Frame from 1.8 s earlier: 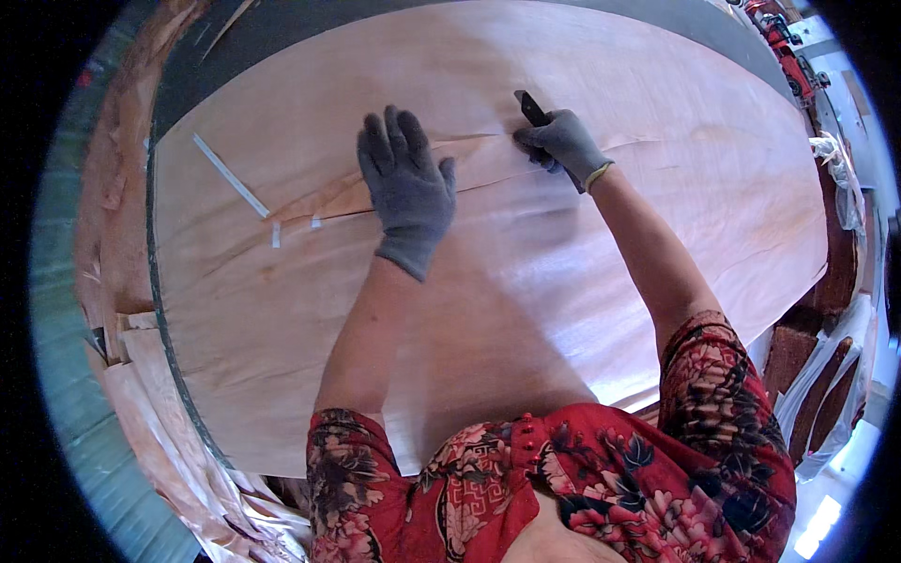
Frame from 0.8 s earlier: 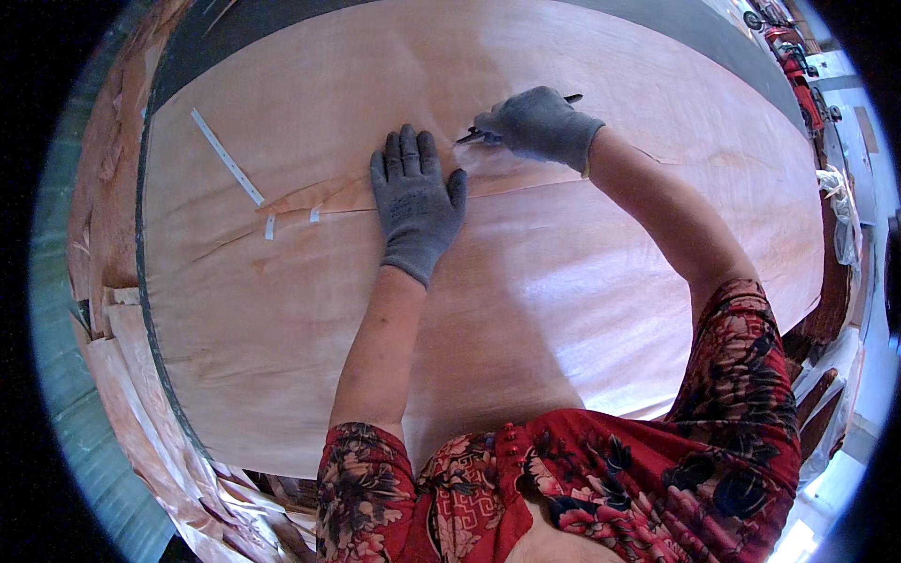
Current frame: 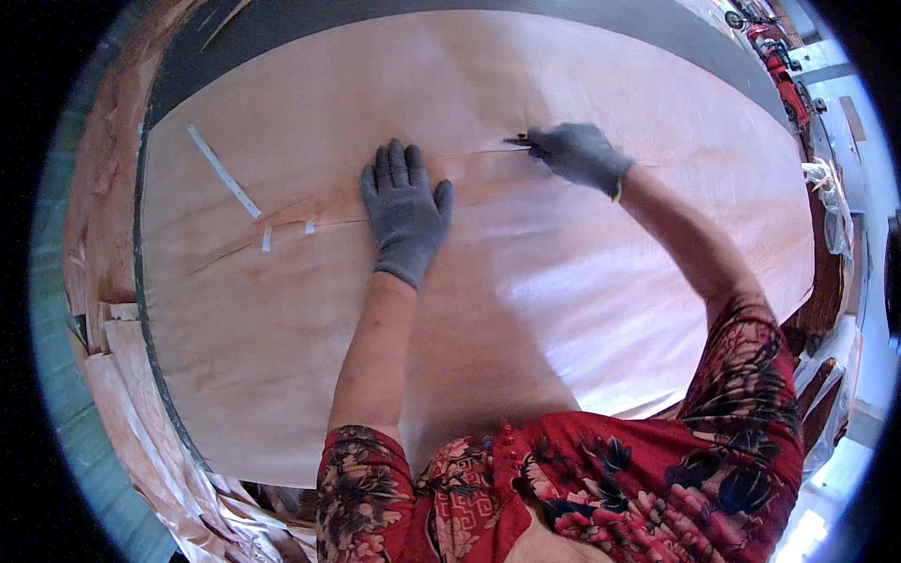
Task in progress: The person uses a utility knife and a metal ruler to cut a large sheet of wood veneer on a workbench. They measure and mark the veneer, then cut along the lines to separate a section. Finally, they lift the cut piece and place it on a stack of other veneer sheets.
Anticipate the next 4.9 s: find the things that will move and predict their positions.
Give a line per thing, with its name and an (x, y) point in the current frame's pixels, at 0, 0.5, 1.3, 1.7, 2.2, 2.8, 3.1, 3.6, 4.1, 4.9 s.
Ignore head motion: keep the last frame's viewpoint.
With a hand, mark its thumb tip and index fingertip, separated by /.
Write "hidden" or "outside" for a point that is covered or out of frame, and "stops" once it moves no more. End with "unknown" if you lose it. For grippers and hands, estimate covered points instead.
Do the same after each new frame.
black utility knife: (532, 142) (503, 151) (502, 147) (518, 143) (457, 180) (362, 195) (569, 219) (555, 177) (526, 171) (580, 301)
leaf-shaped veneer patch: (472, 179) (472, 179) (399, 187) (424, 178) (334, 133) (323, 165) (350, 142) stops
narrow veneer offcut strip: hidden hidden hidden hidden (401, 124) (414, 114) (591, 151) (702, 248) stops
long thin veneer offcut strip: hidden hidden hidden hidden hidden hidden (472, 162) (472, 162) (472, 156) (541, 265)
left hand: (443, 182)/(410, 148) (295, 216)/(291, 165) (336, 259)/(286, 225) (366, 208)/(363, 178) (259, 199)/(249, 179) (305, 217)/(263, 204) (302, 217)/(264, 204) (292, 218)/(255, 205) stops
right hand: (534, 152)/(539, 148) (490, 172)/(507, 165) (494, 167)/(508, 160) (506, 164)/(520, 158) (447, 196)/(454, 147) (371, 192)/(370, 181) (589, 225)/(581, 216) (561, 184)/(565, 157) (539, 169)/(538, 159) (572, 306)/(574, 287)

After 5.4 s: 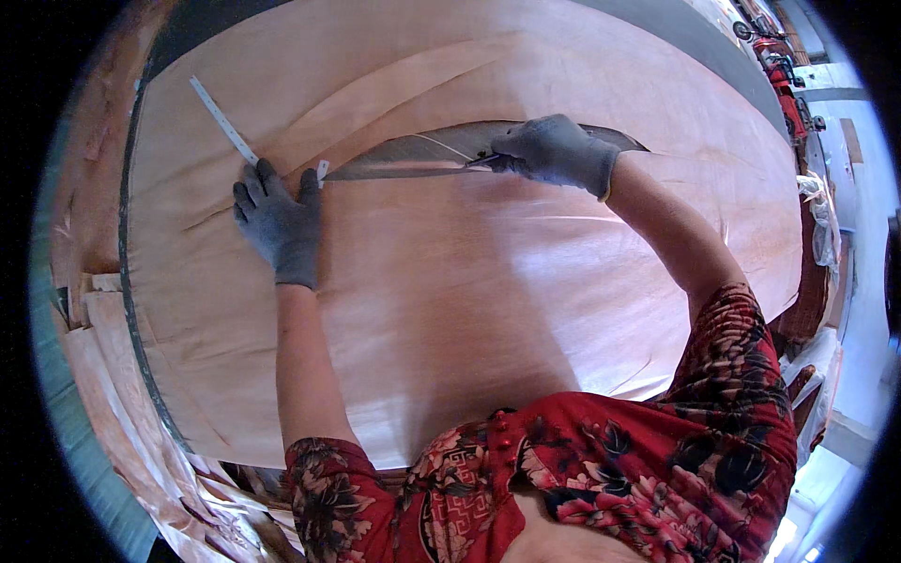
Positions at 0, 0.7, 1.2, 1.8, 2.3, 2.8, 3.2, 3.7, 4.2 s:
black utility knife: (496, 162) (507, 146) (539, 90) (514, 127) (564, 130) (726, 214) (543, 125) (756, 274) (450, 58)
long thin veneer offcut strip: (458, 166) (471, 141) (495, 115) (495, 115) (495, 115) (495, 115) (536, 126) (782, 281) (747, 297)
left hand: (309, 172)/(260, 160) (308, 174)/(260, 161) (310, 174)/(261, 161) (307, 177)/(260, 162) (308, 174)/(261, 163) (320, 163)/(269, 154) (307, 172)/(259, 162) (302, 170)/(258, 162) (292, 180)/(236, 171)
right hand: (501, 166)/(506, 157) (512, 158)/(515, 138) (532, 102)/(540, 94) (518, 129)/(521, 126) (559, 145)/(570, 132) (717, 218)/(721, 205) (540, 136)/(550, 124) (747, 276)/(756, 271) (445, 72)/(447, 44)

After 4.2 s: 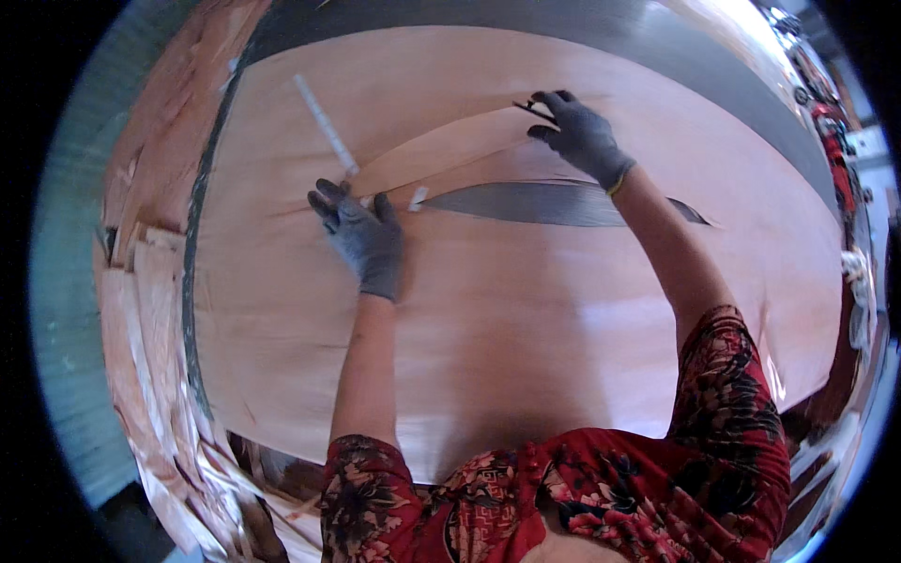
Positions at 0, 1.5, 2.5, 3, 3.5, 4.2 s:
black utility knife: (541, 114) (627, 164) (633, 218) (623, 256) (633, 253) (621, 249)
leaf-shaped veneer patch: (458, 145) (542, 199) (568, 186) (554, 200) (547, 206) (546, 204)
left hand: (381, 198)/(332, 177) (421, 211)/(356, 175) (406, 213)/(348, 178) (413, 207)/(355, 176) stops
right hand: (535, 127)/(539, 101) (621, 178)/(631, 180) (643, 210)/(653, 204) (634, 245)/(631, 238) (644, 239)/(643, 237) (636, 236)/(632, 233)

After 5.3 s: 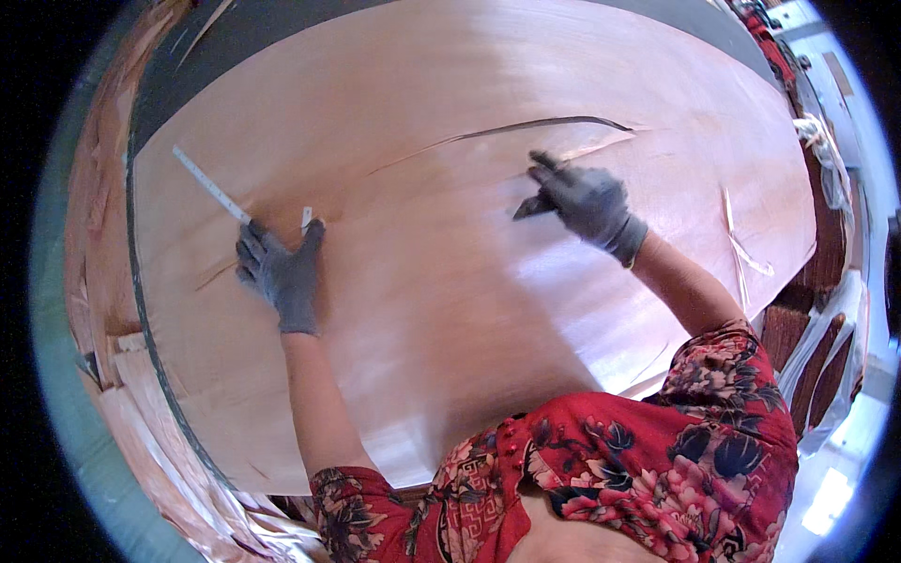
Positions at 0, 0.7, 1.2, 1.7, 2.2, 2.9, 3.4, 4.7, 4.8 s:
black utility knife: (538, 205) (549, 182) (549, 155) (539, 160) (546, 161) (367, 207) (373, 203) (452, 183) (442, 189)
leaf-shaped veneer patch: (472, 160) (477, 159) (489, 154) (473, 156) (457, 162) (468, 151) stops
left hand: (320, 226)/(249, 222) (308, 230)/(243, 225) (370, 218)/(336, 180) (363, 214)/(324, 185) (320, 224)/(259, 212) (323, 220)/(269, 203) (324, 215)/(270, 201) (310, 221)/(278, 205) (311, 220)/(279, 205)
right hand: (547, 193)/(538, 172) (552, 179)/(551, 161) (557, 160)/(555, 145) (554, 160)/(555, 150) (557, 162)/(565, 150) (399, 207)/(401, 199) (406, 203)/(409, 197) (459, 199)/(464, 189) (458, 202)/(462, 191)

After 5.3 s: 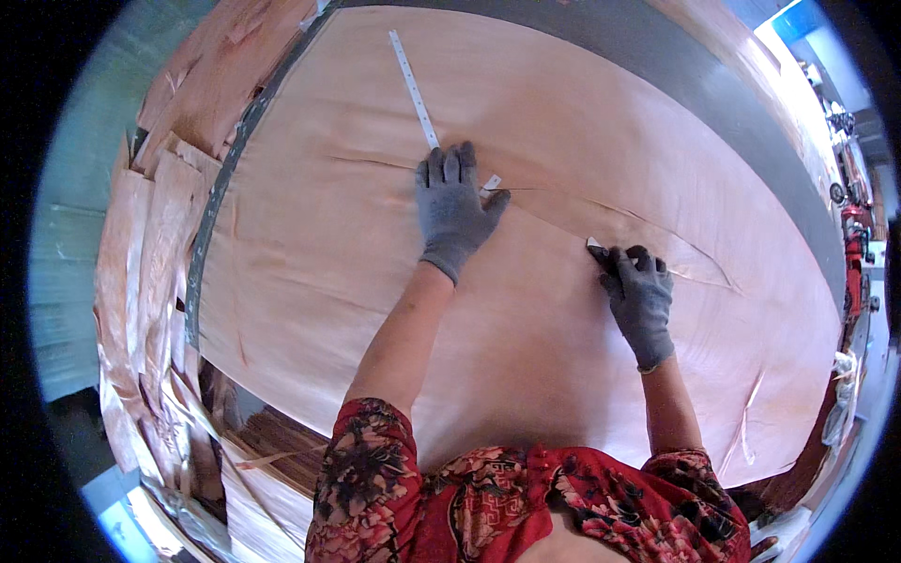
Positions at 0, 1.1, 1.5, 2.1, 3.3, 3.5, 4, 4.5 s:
black utility knife: (604, 258) (618, 274) (622, 281) stops
long white perforated tape strip: (414, 91) (414, 91) (414, 91) (415, 87) (452, 35) outside (696, 87) (674, 346)
left hand: (497, 185)/(467, 145) (425, 155)/(394, 116) (426, 156)/(397, 118) (425, 154)/(396, 117) (444, 154)/(399, 115) (442, 160)/(392, 120) (539, 150)/(478, 71) (635, 261)/(622, 166)
right hand: (614, 268)/(620, 247) (439, 105)/(430, 97) (438, 102)/(422, 104) (458, 140)/(455, 134) (493, 5)/(505, 9) outside (696, 68)/(688, 74) (715, 292)/(685, 207)

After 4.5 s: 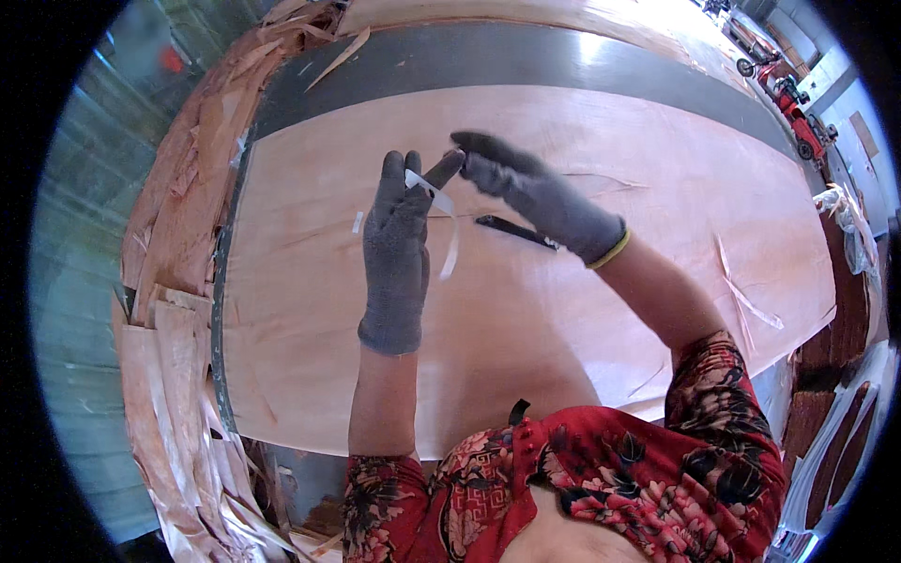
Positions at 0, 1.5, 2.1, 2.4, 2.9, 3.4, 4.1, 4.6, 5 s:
long white perforated tape strip: (448, 208) (415, 247) (438, 247) (443, 231) (430, 232) (443, 189) (442, 196) (432, 179) (416, 173)
left hand: (412, 188)/(403, 155) (394, 211)/(390, 179) (400, 229)/(398, 194) (397, 226)/(401, 198) (404, 222)/(407, 196) (404, 222)/(401, 192) (421, 221)/(394, 192) (423, 218)/(386, 190) (423, 219)/(382, 189)
right hand: (465, 172)/(447, 150) (415, 253)/(411, 267) (428, 234)/(423, 247) (429, 214)/(425, 229) (426, 220)/(427, 237) (435, 192)/(435, 196) (426, 202)/(422, 204) (419, 199)/(410, 180) (401, 186)/(398, 177)

